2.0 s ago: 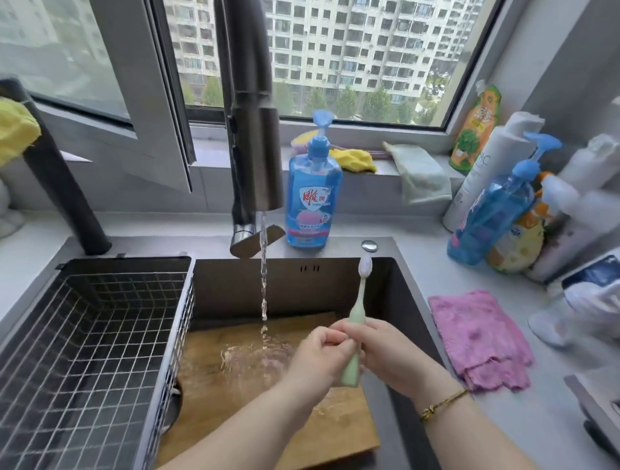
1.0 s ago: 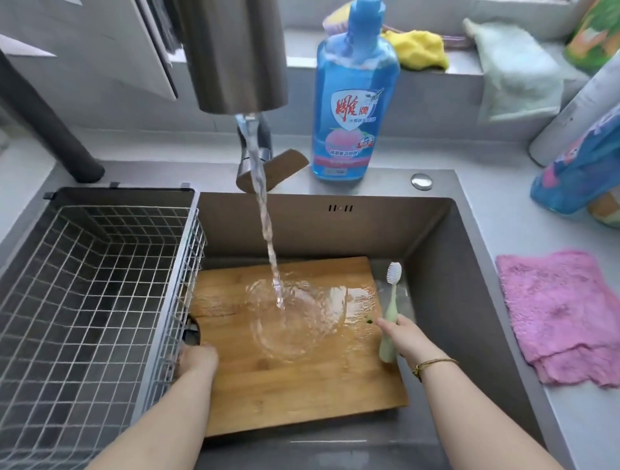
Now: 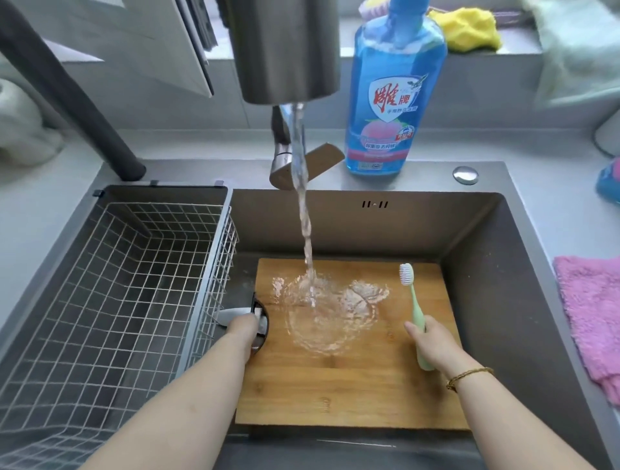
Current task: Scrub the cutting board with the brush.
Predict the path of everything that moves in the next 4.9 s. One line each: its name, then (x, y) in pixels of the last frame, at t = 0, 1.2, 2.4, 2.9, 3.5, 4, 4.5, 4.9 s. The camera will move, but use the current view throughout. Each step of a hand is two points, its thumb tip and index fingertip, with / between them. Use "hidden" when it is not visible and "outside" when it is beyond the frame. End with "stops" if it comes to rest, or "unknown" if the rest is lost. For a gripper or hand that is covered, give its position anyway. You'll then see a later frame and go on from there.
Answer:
wooden cutting board with black handle: (351, 339) (380, 370) (383, 367) (372, 371) (365, 362) (374, 362) (368, 364) (365, 356)
light green brush: (418, 316) (401, 285) (390, 300) (378, 347) (372, 422) outside (371, 401) (382, 345)
left hand: (250, 315)/(248, 320) (340, 291)/(346, 281) (312, 280)/(330, 285) (303, 282)/(322, 284) (289, 277)/(308, 275) (303, 266)/(318, 277) (300, 278)/(312, 286) (304, 274)/(312, 282)
right hand: (405, 318)/(412, 317) (393, 287)/(396, 246) (383, 298)/(379, 266) (371, 350)/(370, 308) (361, 418)/(357, 367) outside/(341, 411) (364, 402)/(360, 354) (375, 347)/(376, 311)

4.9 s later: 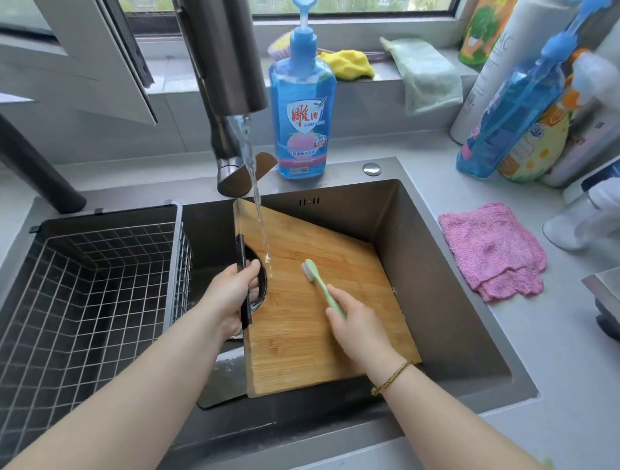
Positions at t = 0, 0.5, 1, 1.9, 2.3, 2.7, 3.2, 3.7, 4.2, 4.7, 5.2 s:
wooden cutting board with black handle: (318, 298) (304, 302) (289, 318) (298, 295) (296, 292) (294, 293) (294, 293) (299, 302) (303, 301) (290, 294) (288, 294)
light green brush: (332, 302) (326, 291) (307, 270) (308, 307) (325, 332) (342, 347) (356, 353) (352, 275) (377, 277) (357, 307) (356, 332)
left hand: (261, 258)/(269, 262) (246, 265)/(255, 272) (223, 288)/(233, 287) (226, 261)/(239, 259) (223, 258)/(233, 254) (221, 259)/(229, 254) (222, 259)/(222, 252) (228, 265)/(232, 256) (232, 262)/(244, 267) (228, 254)/(232, 263) (226, 255)/(230, 263)
right hand: (327, 304)/(324, 280) (319, 291)/(318, 268) (304, 268)/(303, 254) (305, 310)/(299, 288) (323, 338)/(312, 308) (346, 352)/(326, 324) (359, 356)/(337, 329) (352, 273)/(348, 259) (377, 270)/(374, 261) (352, 300)/(353, 286) (349, 336)/(348, 302)

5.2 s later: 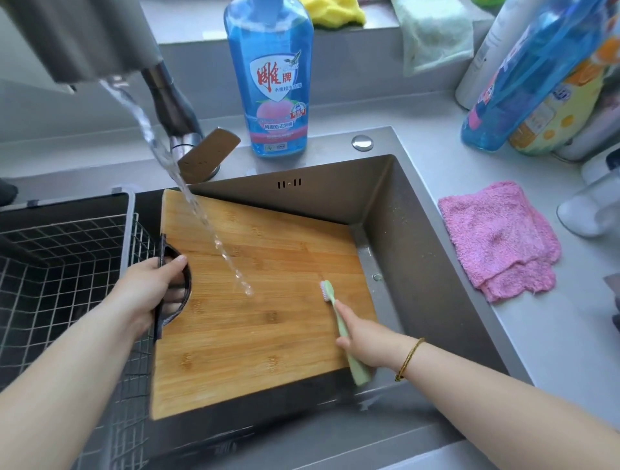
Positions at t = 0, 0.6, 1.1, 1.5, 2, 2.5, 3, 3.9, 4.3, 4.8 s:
wooden cutting board with black handle: (263, 296) (267, 296) (267, 297) (274, 301) (277, 299) (280, 314) (280, 322) (271, 308) (282, 375) outside
light green brush: (344, 331) (356, 356) (334, 302) (335, 288) (308, 296) (371, 240) (398, 210) (433, 243) (464, 305) outside
left hand: (188, 254)/(191, 264) (190, 257)/(196, 268) (192, 261)/(199, 268) (197, 264)/(203, 271) (199, 269)/(204, 272) (204, 307)/(201, 295) (198, 326)/(197, 317) (166, 435)/(184, 387) outside/(227, 425) outside/(264, 415)
right hand: (336, 337)/(335, 297) (352, 365)/(339, 318) (331, 312)/(325, 273) (328, 292)/(326, 257) (302, 305)/(294, 265) (359, 247)/(362, 240) (380, 201)/(385, 204) (402, 226)/(416, 247) (421, 279)/(424, 299) outside

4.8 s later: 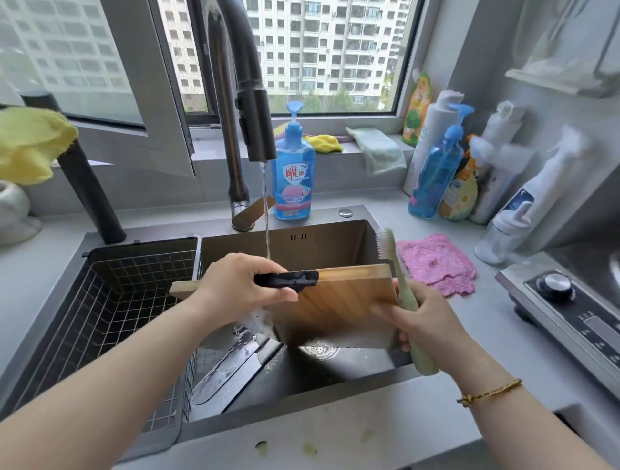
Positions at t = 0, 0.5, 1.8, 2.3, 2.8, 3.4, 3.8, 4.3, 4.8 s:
wooden cutting board with black handle: (315, 308) (314, 312) (299, 312) (289, 315) (304, 297) (304, 301) stops
light green brush: (408, 298) (412, 306) (394, 327) (314, 284) (294, 260) (299, 270) (296, 272) (288, 266) (286, 261)
left hand: (304, 299)/(300, 283) (246, 257)/(269, 295) (250, 292)/(261, 288) (256, 302)/(256, 284) (280, 272)/(276, 259) (271, 284)/(270, 268) stops
right hand: (360, 310)/(372, 293) (367, 309)/(382, 309) (365, 321)/(360, 317) (300, 280)/(296, 273) (284, 251)/(286, 259) (291, 266)/(287, 253) (288, 267)/(282, 258) (281, 261)/(275, 252) (276, 254)/(269, 243)

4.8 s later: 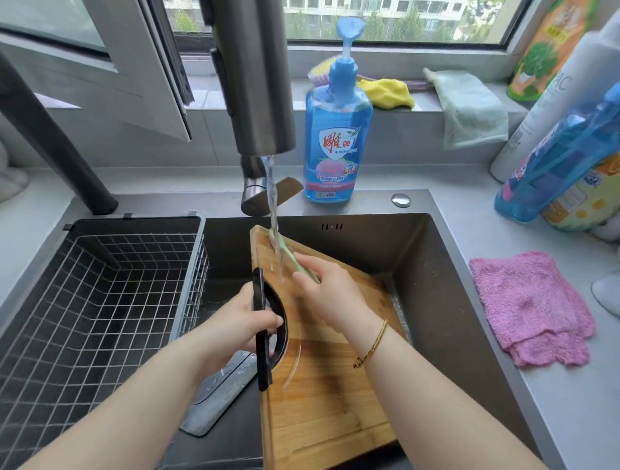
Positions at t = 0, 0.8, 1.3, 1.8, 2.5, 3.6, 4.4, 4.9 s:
wooden cutting board with black handle: (322, 349) (323, 357) (322, 359) (322, 361) (322, 353) (332, 354) (335, 351) (331, 358)
light green brush: (309, 279) (307, 291) (306, 304) (330, 291) (331, 289) (350, 334) (347, 401) (327, 440)
left hand: (283, 317)/(286, 292) (281, 325)/(283, 298) (274, 331)/(279, 302) (278, 337)/(281, 304) (267, 333)/(275, 302) (284, 298)/(286, 292) (286, 296)/(289, 295) (284, 301)/(286, 304)
right hand: (294, 268)/(288, 247) (292, 281)/(285, 263) (293, 295)/(286, 276) (318, 280)/(313, 269) (322, 283)/(315, 271) (340, 327)/(335, 310) (326, 392)/(319, 362) (302, 424)/(295, 386)

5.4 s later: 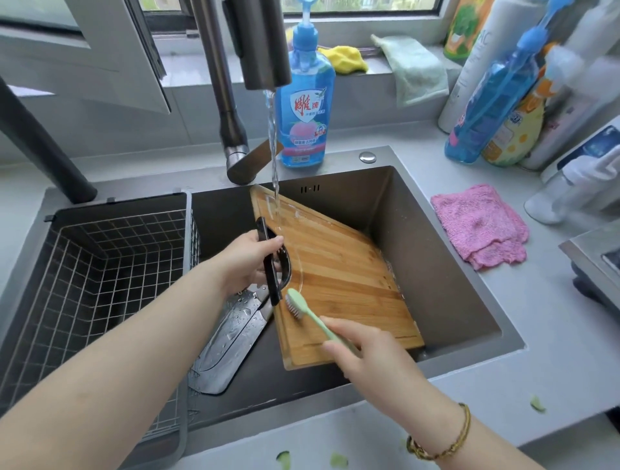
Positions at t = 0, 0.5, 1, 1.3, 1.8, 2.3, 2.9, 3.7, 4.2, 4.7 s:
wooden cutting board with black handle: (329, 279) (327, 283) (326, 284) (327, 285) (328, 286) (299, 307) (301, 299) stops
light green brush: (337, 342) (349, 393) (365, 380) (352, 379) (376, 363) (318, 314) (331, 258) (344, 259) (359, 274) (366, 310)
left hand: (284, 238)/(287, 241) (280, 242)/(285, 246) (276, 243)/(281, 246) (276, 243)/(280, 245) (281, 260)/(285, 246) (246, 277)/(248, 270) (249, 284)/(250, 275) stops
right hand: (320, 337)/(307, 313) (339, 384)/(322, 355) (351, 367)/(342, 359) (344, 365)/(330, 351) (359, 350)/(350, 328) (306, 303)/(298, 292) (326, 249)/(322, 245) (340, 250)/(334, 249) (353, 269)/(347, 266) (355, 305)/(346, 301)

